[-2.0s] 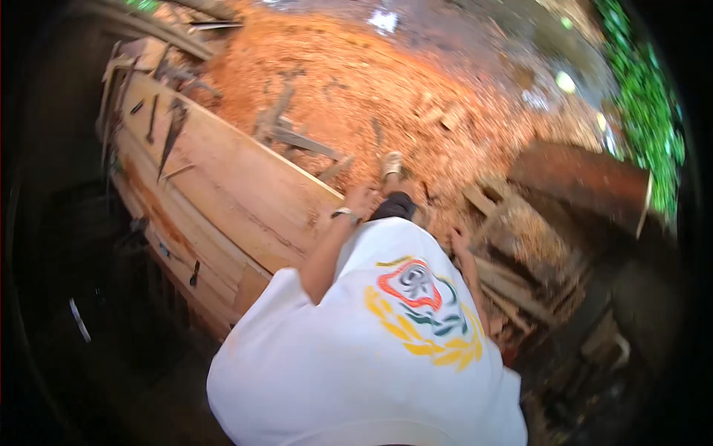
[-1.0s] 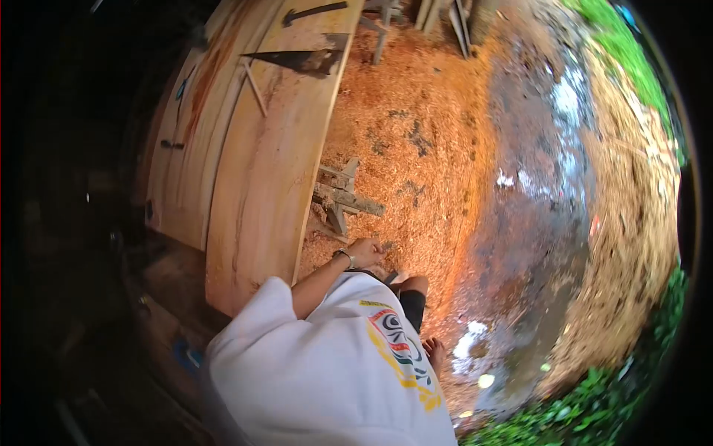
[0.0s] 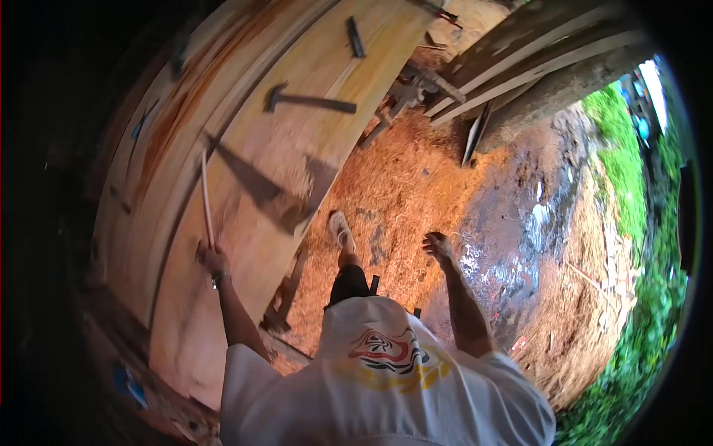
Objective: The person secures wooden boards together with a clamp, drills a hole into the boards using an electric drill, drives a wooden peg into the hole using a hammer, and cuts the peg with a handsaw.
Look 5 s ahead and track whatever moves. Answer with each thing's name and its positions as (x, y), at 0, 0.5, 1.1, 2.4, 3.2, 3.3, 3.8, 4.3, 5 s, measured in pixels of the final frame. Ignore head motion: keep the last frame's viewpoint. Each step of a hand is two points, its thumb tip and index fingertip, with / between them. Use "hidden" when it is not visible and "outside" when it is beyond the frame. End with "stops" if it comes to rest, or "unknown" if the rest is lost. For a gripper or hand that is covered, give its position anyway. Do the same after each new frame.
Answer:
wooden peg (long dowel): (206, 201) (176, 193) (297, 2) outside outside stops
claw hammer: (308, 101) (309, 101) (405, 59) (491, 61) outside outside outside outside outside
left hand: (216, 246)/(206, 243) (210, 216)/(207, 216) (316, 24)/(310, 27) outside outside stops
right hand: (427, 235)/(425, 236) (326, 112)/(321, 97) (433, 52)/(428, 50) (490, 54)/(496, 59) outside outside outside outside outside

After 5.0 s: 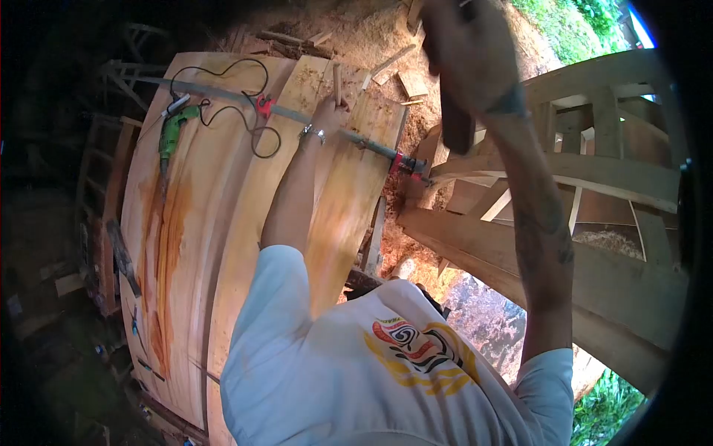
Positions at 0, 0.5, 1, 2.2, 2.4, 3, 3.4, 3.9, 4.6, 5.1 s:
claw hammer: (448, 56) (431, 44) (394, 40) (416, 158) (408, 228) (317, 238) (323, 242) stops
handsaw with wooden handle: hidden hidden hidden (243, 398) (243, 398) (243, 398) (243, 398) (244, 396) (233, 363) (394, 190)
left hand: (345, 106)/(344, 106) (345, 107)/(345, 106) (344, 111)/(344, 110) (344, 112)/(345, 99) (329, 191)/(328, 185) (279, 384)/(275, 384) (296, 404)/(290, 410) (275, 400)/(264, 402) (289, 391)/(288, 374) (419, 279)/(416, 263)
right hand: (425, 4)/(427, 18) (393, 19)/(405, 24) (382, 47)/(394, 41) (400, 170)/(404, 165) (396, 239)/(402, 230) (323, 254)/(315, 243) (425, 280)/(428, 273) (457, 310)/(459, 311) (354, 358)/(344, 345) (467, 223)/(453, 209)

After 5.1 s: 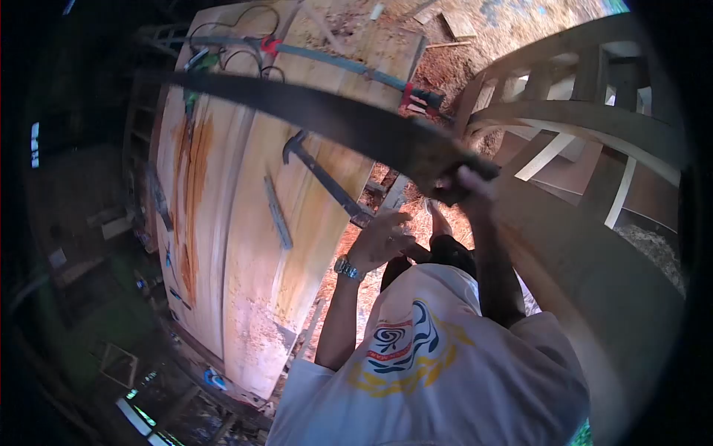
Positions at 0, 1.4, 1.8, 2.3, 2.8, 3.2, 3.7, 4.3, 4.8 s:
handsaw with wooden handle: (351, 125) (368, 26) (368, 26) (377, 24) (414, 58) (421, 60) (411, 56) (433, 66) (408, 59)
left hand: (404, 235)/(403, 215) (346, 50)/(327, 38) (346, 52)/(326, 38) (341, 41)/(314, 31) (314, 6)/(316, 25) stops
right hand: (454, 174)/(441, 153) (425, 91)/(419, 101) (431, 60)/(419, 67) (431, 25)/(428, 29) (478, 68)/(479, 82) (479, 66)/(485, 81) (465, 60)/(470, 75) (491, 74)/(494, 88) (469, 62)/(472, 76)

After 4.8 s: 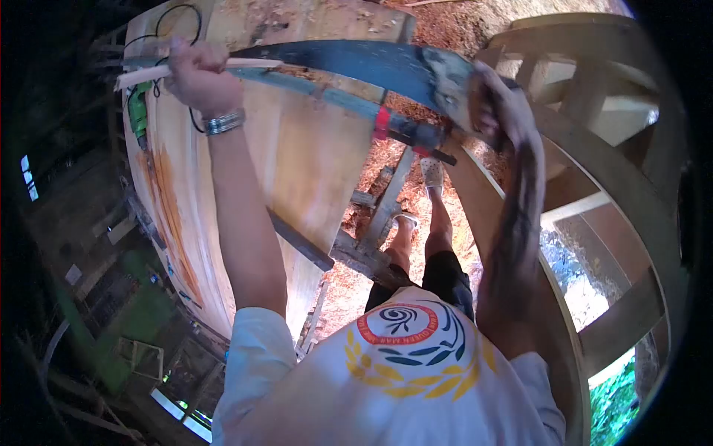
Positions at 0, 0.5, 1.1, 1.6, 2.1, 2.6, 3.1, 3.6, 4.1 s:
wooden peg (long dowel): (197, 67) (201, 69) (202, 68) (200, 72) (192, 71) (200, 75) (195, 70) (204, 88) (207, 101)
handsaw with wooden handle: (379, 67) (387, 68) (441, 92) (370, 64) (365, 58) (390, 64) (428, 92) (386, 67) (445, 90)
left hand: (175, 40)/(190, 71) (171, 43)/(189, 72) (173, 43)/(192, 66) (174, 46)/(192, 80) (175, 43)/(190, 72) (175, 42)/(190, 70) (175, 46)/(190, 71) (167, 73)/(189, 98) (159, 90)/(184, 111)
right hand: (494, 70)/(496, 94) (490, 74)/(497, 105) (523, 103)/(518, 126) (477, 68)/(484, 98) (471, 50)/(487, 84) (487, 67)/(494, 94) (529, 99)/(535, 129) (486, 68)/(490, 95) (554, 109)/(557, 138)

